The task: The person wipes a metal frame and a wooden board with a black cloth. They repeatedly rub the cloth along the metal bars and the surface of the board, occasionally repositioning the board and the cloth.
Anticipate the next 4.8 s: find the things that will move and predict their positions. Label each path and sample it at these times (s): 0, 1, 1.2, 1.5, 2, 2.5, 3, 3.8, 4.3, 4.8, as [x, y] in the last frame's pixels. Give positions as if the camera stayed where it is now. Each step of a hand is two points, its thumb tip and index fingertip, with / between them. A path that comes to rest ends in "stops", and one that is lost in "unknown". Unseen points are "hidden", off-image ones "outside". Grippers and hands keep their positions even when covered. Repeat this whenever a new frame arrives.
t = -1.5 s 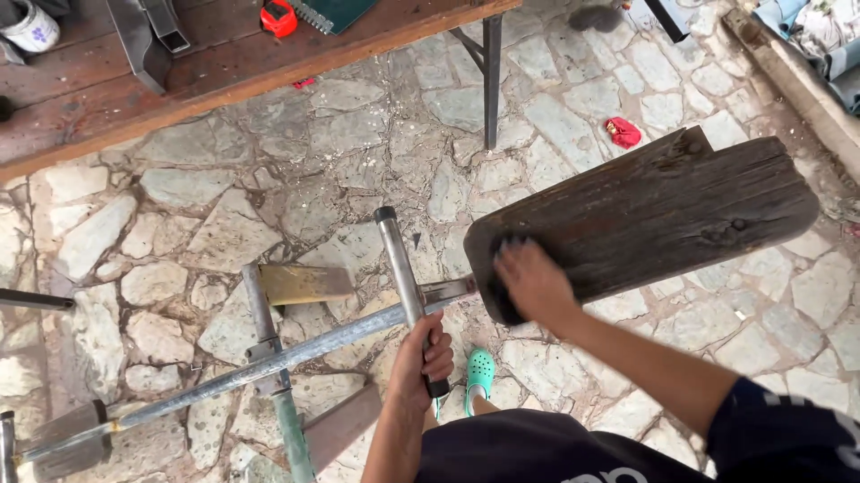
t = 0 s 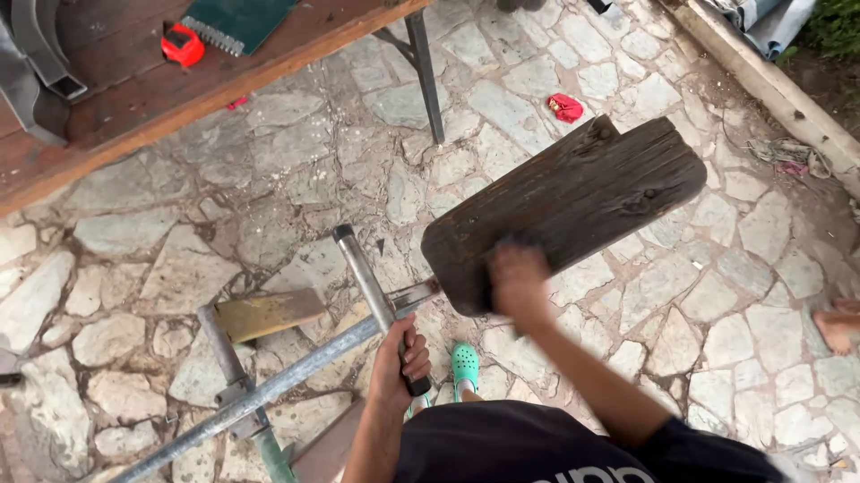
black cloth: [503, 272] [462, 245] [462, 249] [511, 180] [695, 172] [664, 176] [451, 254] [474, 298] [698, 227] [659, 314]
left hand: [414, 315]/[409, 343] [411, 319]/[408, 344] [410, 321]/[406, 347] [410, 325]/[406, 352] [405, 327]/[401, 353] [407, 322]/[404, 347] [413, 327]/[409, 356] [409, 324]/[408, 353] [402, 327]/[399, 353] [368, 344]/[389, 364]
right hand: [508, 284]/[492, 259] [467, 248]/[468, 224] [463, 249]/[453, 231] [527, 194]/[518, 183] [653, 183]/[675, 152] [626, 186]/[642, 156] [465, 251]/[446, 229] [461, 305]/[446, 281] [723, 206]/[728, 195] [670, 288]/[670, 286]

